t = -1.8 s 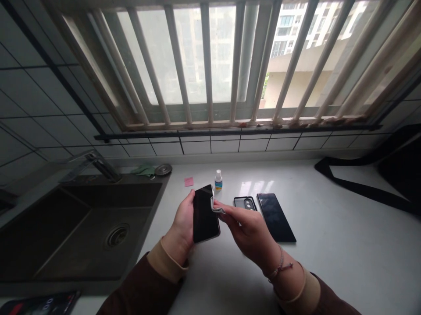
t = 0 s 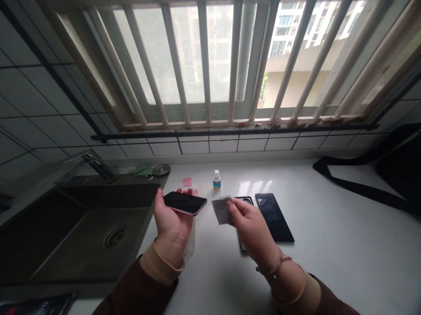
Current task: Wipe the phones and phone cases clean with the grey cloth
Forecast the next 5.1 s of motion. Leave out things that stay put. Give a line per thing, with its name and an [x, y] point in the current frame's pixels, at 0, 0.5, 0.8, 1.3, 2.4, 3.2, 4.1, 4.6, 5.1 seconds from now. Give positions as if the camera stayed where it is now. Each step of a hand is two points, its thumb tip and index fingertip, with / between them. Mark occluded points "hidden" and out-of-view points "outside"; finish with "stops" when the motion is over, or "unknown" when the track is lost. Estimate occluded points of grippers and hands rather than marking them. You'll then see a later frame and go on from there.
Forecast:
pink smartphone with black screen: [185, 203] [186, 206] [187, 206] [195, 208] [196, 213] [196, 210] [214, 236] [215, 239] [216, 241]
grey cleaning cloth: [222, 211] [217, 215] [213, 219] [228, 204] [213, 216] [222, 206] [228, 201] [234, 199] [222, 202]
left hand: [161, 190]/[175, 190] [168, 190]/[179, 194] [166, 191]/[181, 195] [176, 194]/[193, 197] [182, 198]/[203, 198] [177, 195]/[193, 197] [233, 214]/[230, 220] [235, 215]/[230, 223] [221, 204]/[229, 221]
right hand: [225, 205]/[216, 205] [221, 209]/[211, 206] [218, 217]/[207, 212] [231, 207]/[223, 196] [218, 225]/[202, 214] [227, 212]/[218, 200] [234, 200]/[227, 198] [238, 195]/[233, 200] [230, 204]/[222, 201]

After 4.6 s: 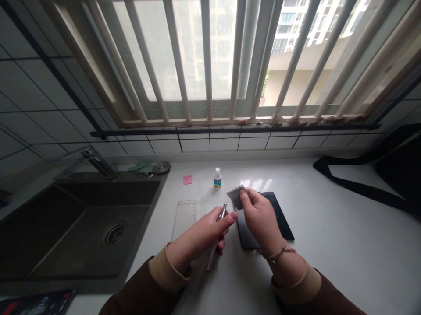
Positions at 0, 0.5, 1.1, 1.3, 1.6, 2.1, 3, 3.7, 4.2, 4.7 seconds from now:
pink smartphone with black screen: [216, 236] [217, 238] [217, 229] [215, 224] [211, 219] [203, 209] [210, 205] [210, 205] [216, 213] [221, 223]
grey cleaning cloth: [236, 197] [223, 199] [219, 207] [214, 213] [211, 235] [211, 237] [227, 210] [222, 215] [236, 201] [229, 195]
left hand: [237, 213]/[231, 220] [222, 201]/[230, 218] [218, 196]/[225, 211] [212, 191]/[222, 211] [207, 189]/[215, 205] [196, 188]/[211, 202] [202, 189]/[211, 186] [203, 188]/[222, 187] [211, 193]/[225, 195] [220, 198]/[234, 201]
right hand: [239, 193]/[234, 198] [231, 202]/[223, 199] [229, 212]/[217, 204] [225, 218]/[211, 211] [221, 236]/[207, 233] [217, 244]/[204, 246] [227, 203]/[219, 201] [226, 205]/[214, 205] [239, 190]/[238, 188] [234, 199]/[226, 191]

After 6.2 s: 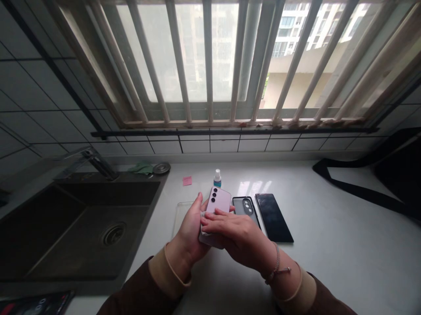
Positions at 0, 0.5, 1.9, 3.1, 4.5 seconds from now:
pink smartphone with black screen: [216, 213] [215, 218] [215, 218] [194, 203] [223, 229]
grey cleaning cloth: [209, 229] [217, 205] [224, 196] [204, 215] [234, 191]
left hand: [206, 194]/[228, 199] [206, 193]/[225, 192] [212, 194]/[226, 195] [181, 192]/[200, 186] [221, 201]/[234, 211]
right hand: [215, 234]/[202, 231] [226, 215]/[209, 204] [234, 209]/[217, 195] [217, 227]/[199, 224] [245, 195]/[236, 188]

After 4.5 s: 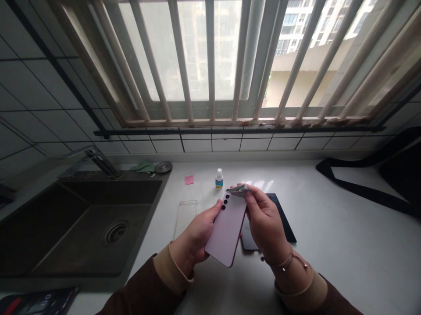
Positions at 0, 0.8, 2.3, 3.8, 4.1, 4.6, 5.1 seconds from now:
pink smartphone with black screen: [226, 228] [229, 237] [218, 207] [226, 221] [224, 219] [213, 207] [214, 211]
grey cleaning cloth: [237, 191] [236, 201] [214, 232] [242, 193] [234, 190] [241, 202] [232, 211]
left hand: [223, 200]/[237, 210] [230, 207]/[253, 245] [210, 193]/[229, 197] [219, 198]/[242, 204] [218, 196]/[236, 197] [201, 190]/[217, 189] [209, 194]/[219, 196]
right hand: [247, 194]/[238, 187] [241, 194]/[233, 194] [225, 227]/[213, 225] [248, 193]/[239, 189] [241, 201]/[232, 191] [247, 195]/[238, 193] unknown

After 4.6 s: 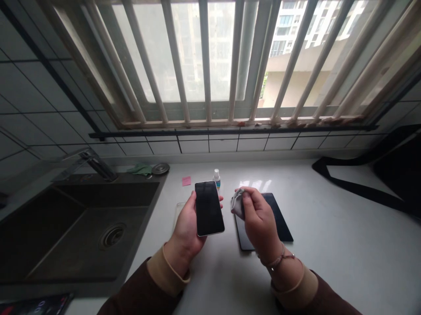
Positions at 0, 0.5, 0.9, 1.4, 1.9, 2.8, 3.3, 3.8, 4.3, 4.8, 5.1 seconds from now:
pink smartphone with black screen: [209, 208] [210, 212] [215, 223] stops
grey cleaning cloth: [237, 203] [228, 212] [222, 218] [222, 222] [222, 221] [221, 218] [223, 220] [225, 222] [225, 221] [239, 213] [244, 212]
left hand: [198, 192]/[214, 190] [206, 195]/[216, 197] [216, 203]/[208, 197] [220, 208]/[214, 214] [219, 210]/[214, 210] [222, 211]/[214, 212] [222, 211]/[214, 215] [221, 211]/[213, 216] [222, 212]/[214, 215] [221, 212]/[211, 208] [218, 212]/[210, 206]

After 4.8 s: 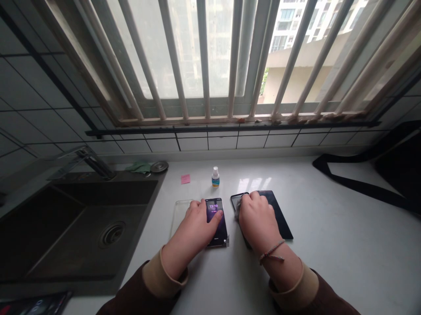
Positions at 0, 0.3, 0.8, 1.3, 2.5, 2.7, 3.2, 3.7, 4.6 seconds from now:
grey cleaning cloth: [238, 211] [244, 210] [242, 210] [242, 208] [226, 213] [226, 212] [225, 210] [226, 209] [219, 207]
black-rimmed phone case: [246, 220] [245, 220] [243, 224] [243, 223] [218, 224] [218, 225] [215, 222] [217, 224] [220, 236]
left hand: [220, 210]/[210, 206] [217, 210]/[208, 204] [213, 211]/[207, 201] [215, 211]/[206, 199] [221, 201]/[225, 204] [219, 199]/[226, 205] [222, 202]/[224, 203] [217, 201]/[222, 204] [214, 199]/[233, 204]
right hand: [246, 206]/[243, 207] [253, 206]/[250, 208] [253, 208]/[248, 210] [253, 206]/[246, 207] [227, 199]/[226, 203] [226, 198]/[227, 204] [228, 197]/[226, 201] [229, 197]/[229, 202] [224, 208]/[214, 202]

